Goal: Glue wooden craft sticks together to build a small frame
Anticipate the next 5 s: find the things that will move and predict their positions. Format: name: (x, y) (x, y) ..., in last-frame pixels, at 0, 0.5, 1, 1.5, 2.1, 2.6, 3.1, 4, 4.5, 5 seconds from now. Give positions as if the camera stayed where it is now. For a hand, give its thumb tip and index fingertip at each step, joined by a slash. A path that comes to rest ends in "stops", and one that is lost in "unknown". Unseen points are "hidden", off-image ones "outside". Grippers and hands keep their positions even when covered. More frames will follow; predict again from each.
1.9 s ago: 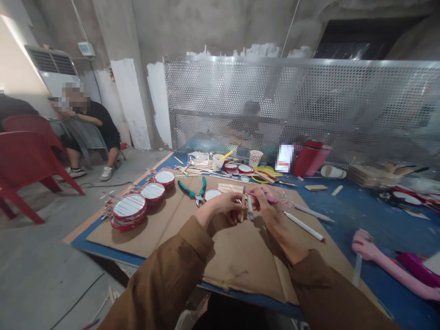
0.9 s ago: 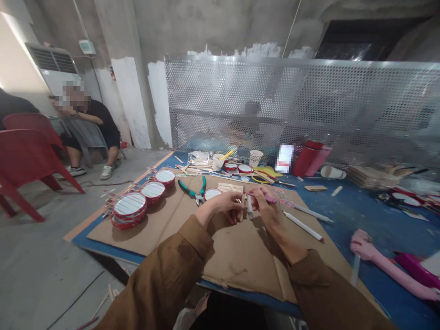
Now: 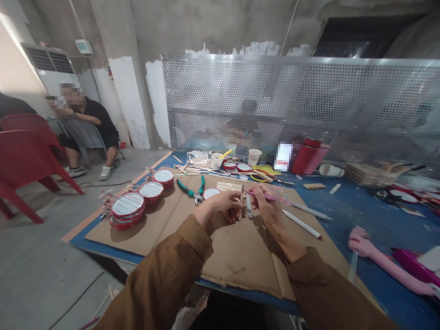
pink pen: (265, 196) (265, 197) (266, 196) (266, 196) (266, 196) (270, 194) (254, 204) stops
light grey pen: (310, 211) (310, 211) (310, 211) (310, 211) (310, 211) (310, 211) (310, 211) (321, 212) (327, 213) (270, 188)

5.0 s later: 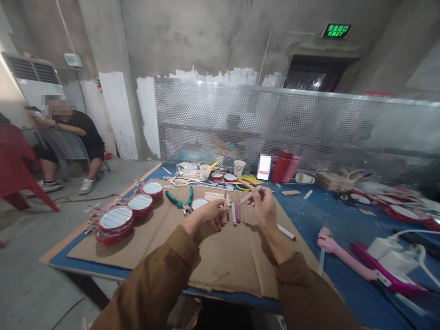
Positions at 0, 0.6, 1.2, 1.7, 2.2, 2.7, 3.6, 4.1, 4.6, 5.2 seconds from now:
pink pen: (239, 213) (239, 213) (239, 213) (239, 213) (239, 213) (239, 213) (239, 213) (239, 213) (237, 215) (249, 203)
light grey pen: (249, 196) (249, 197) (262, 212) (245, 212) stops
white marker with red end: (284, 231) (284, 231) (284, 231) (284, 231) (272, 222) (248, 208) (250, 209) hidden hidden hidden
right hand: (252, 188)/(255, 191) (246, 191)/(256, 188) (259, 200)/(265, 199) (248, 202)/(250, 205) (270, 223)/(270, 219) (246, 198)/(251, 196) (252, 204)/(251, 204) (244, 206)/(243, 210) (238, 212)/(238, 212) (240, 195)/(244, 201)

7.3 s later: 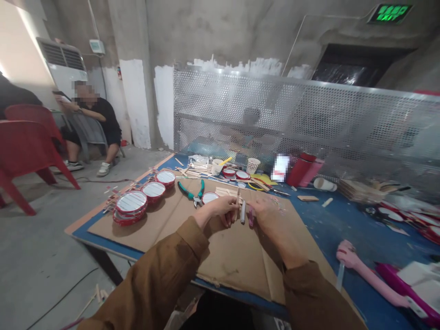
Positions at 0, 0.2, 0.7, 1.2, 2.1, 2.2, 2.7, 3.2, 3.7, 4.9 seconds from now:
light grey pen: (243, 213) (243, 208) (255, 206) (257, 206) (257, 204) (258, 204) (256, 206) stops
right hand: (253, 210)/(246, 208) (245, 212)/(241, 213) (252, 203)/(249, 200) (248, 198)/(245, 200) (249, 198)/(247, 201) (251, 198)/(249, 201) (247, 198)/(245, 200) stops

